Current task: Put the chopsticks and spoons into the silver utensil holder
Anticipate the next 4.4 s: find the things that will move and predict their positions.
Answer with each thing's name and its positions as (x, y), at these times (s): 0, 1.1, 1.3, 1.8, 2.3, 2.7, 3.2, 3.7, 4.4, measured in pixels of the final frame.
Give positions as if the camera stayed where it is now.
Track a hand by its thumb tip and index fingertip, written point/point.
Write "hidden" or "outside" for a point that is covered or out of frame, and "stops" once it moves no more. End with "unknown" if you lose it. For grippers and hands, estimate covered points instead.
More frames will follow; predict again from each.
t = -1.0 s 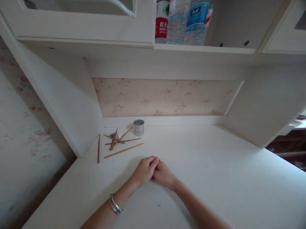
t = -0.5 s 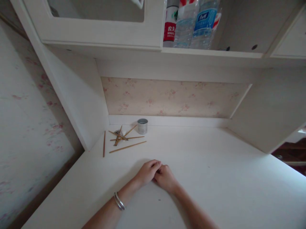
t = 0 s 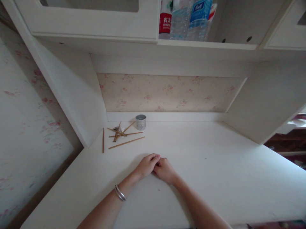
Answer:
silver utensil holder: (141, 122) (141, 122) (141, 122) (141, 122) (141, 122) (141, 122) (141, 122) (140, 122) (152, 132)
wooden chopstick: (116, 132) (116, 132) (116, 132) (116, 132) (112, 130) (118, 129) (116, 140) (115, 144) (118, 144)
wooden chopstick: (117, 131) (117, 131) (117, 131) (117, 131) (119, 127) (124, 128) (123, 137) (124, 141) (124, 141)
wooden chopstick: (103, 141) (103, 141) (103, 141) (103, 141) (103, 134) (113, 136) (112, 143) (104, 156) (108, 151)
wooden chopstick: (127, 128) (127, 128) (127, 128) (127, 128) (128, 127) (131, 131) (129, 143) (127, 150) (128, 150)
dark wooden chopstick: (126, 134) (126, 134) (126, 134) (126, 134) (130, 133) (136, 137) (133, 154) (130, 163) (129, 163)
long wooden chopstick: (127, 142) (127, 142) (127, 142) (127, 142) (127, 142) (128, 142) (126, 151) (123, 158) (123, 159)
white ceramic spoon: (122, 128) (122, 128) (122, 128) (122, 128) hidden hidden hidden (125, 147) (125, 148)
left hand: (160, 156)/(162, 161) (160, 156)/(162, 161) (159, 156)/(162, 160) (151, 148)/(152, 151) (129, 129)/(123, 127) (134, 135)/(128, 129) (124, 148)/(126, 140) (123, 154)/(125, 145) (125, 155)/(125, 146)
right hand: (154, 166)/(149, 167) (154, 166)/(149, 167) (154, 166)/(149, 167) (152, 166)/(149, 169) (150, 166)/(147, 168) (150, 166)/(146, 168) (149, 166)/(147, 169) (142, 128)/(143, 122) (156, 132)/(155, 132)

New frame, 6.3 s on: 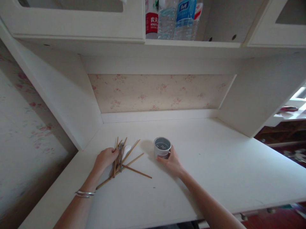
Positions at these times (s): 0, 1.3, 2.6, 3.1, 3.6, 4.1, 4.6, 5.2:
wooden chopstick: (116, 156) (155, 136) hidden (156, 137) stops
wooden chopstick: (120, 155) (120, 155) (120, 155) (122, 148) (120, 151) (119, 155) (147, 130) (163, 129)
left hand: (119, 149)/(116, 156) (158, 144)/(155, 137) unknown
right hand: (157, 157)/(163, 144) (154, 162)/(157, 145) (122, 158)/(124, 157) (114, 163)/(116, 162) (115, 162)/(117, 161) (113, 151)/(110, 155) (143, 140)/(146, 123) (161, 130)/(159, 131)

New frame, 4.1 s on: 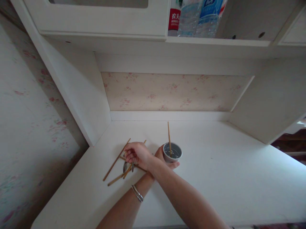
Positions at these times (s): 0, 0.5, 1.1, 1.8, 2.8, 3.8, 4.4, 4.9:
wooden chopstick: (131, 153) (162, 130) (176, 130) (170, 135) (170, 136) (174, 136) stops
wooden chopstick: (117, 159) (117, 159) (117, 159) (117, 159) (117, 159) (117, 159) (117, 159) (133, 133)
right hand: (126, 150)/(123, 154) (161, 140)/(162, 123) (175, 131)/(172, 132) (171, 143)/(168, 140) (170, 135)/(167, 139) (169, 160)/(171, 144) stops

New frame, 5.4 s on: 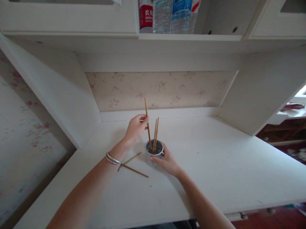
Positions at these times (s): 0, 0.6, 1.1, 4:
wooden chopstick: (155, 135) (155, 136) (155, 136) (153, 126)
wooden chopstick: (157, 134) (157, 134) (157, 134) (155, 126)
wooden chopstick: (148, 124) (153, 134) (154, 134) hidden
left hand: (150, 117)/(149, 118) (154, 134)/(155, 136) (155, 134)/(156, 136) (159, 159)/(157, 148)
right hand: (151, 158)/(154, 142) (151, 159)/(154, 142) (151, 159)/(154, 142) (134, 137)/(130, 133)

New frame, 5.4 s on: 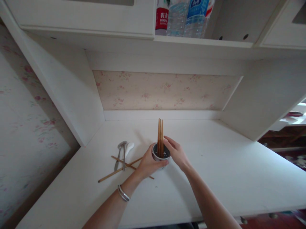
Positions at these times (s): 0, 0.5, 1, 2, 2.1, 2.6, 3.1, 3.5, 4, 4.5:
dark wooden chopstick: (132, 167) (132, 167) (133, 168) (143, 123) (142, 117) (157, 133) (157, 135) (159, 136) stops
left hand: (169, 162)/(162, 144) (164, 162)/(160, 145) (137, 173)/(143, 176) (145, 114)/(144, 113) (144, 107)/(143, 107) (161, 127)/(159, 126) (162, 131)/(162, 132) (163, 132)/(164, 133) (166, 144)/(162, 135) (171, 166)/(162, 140)
right hand: (165, 141)/(162, 138) (161, 158)/(164, 141) (162, 156)/(164, 142) (161, 157)/(164, 142) (161, 157)/(164, 142) (161, 158)/(164, 142) (161, 158)/(164, 142) (161, 158)/(164, 142) (161, 158)/(164, 142) (166, 159)/(164, 142)

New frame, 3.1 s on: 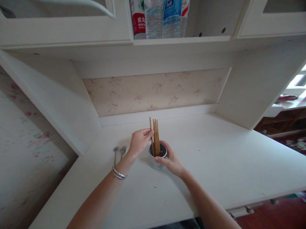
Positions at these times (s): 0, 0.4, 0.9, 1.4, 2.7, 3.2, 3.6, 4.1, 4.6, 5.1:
long wooden chopstick: (121, 174) (121, 174) (121, 174) (121, 174) (122, 178) (118, 177) (152, 127) (164, 129) (159, 134) (156, 135)
left hand: (155, 131)/(155, 132) (156, 133)/(157, 133) (159, 144)/(156, 135) (166, 165)/(156, 141) unknown
right hand: (156, 159)/(159, 142) (156, 159)/(159, 142) (156, 159)/(159, 142) (160, 159)/(158, 142) (129, 173)/(128, 175) (126, 170)/(125, 169) (149, 130)/(151, 124) (162, 129)/(161, 128) (158, 137)/(156, 138) (157, 141)/(155, 139)

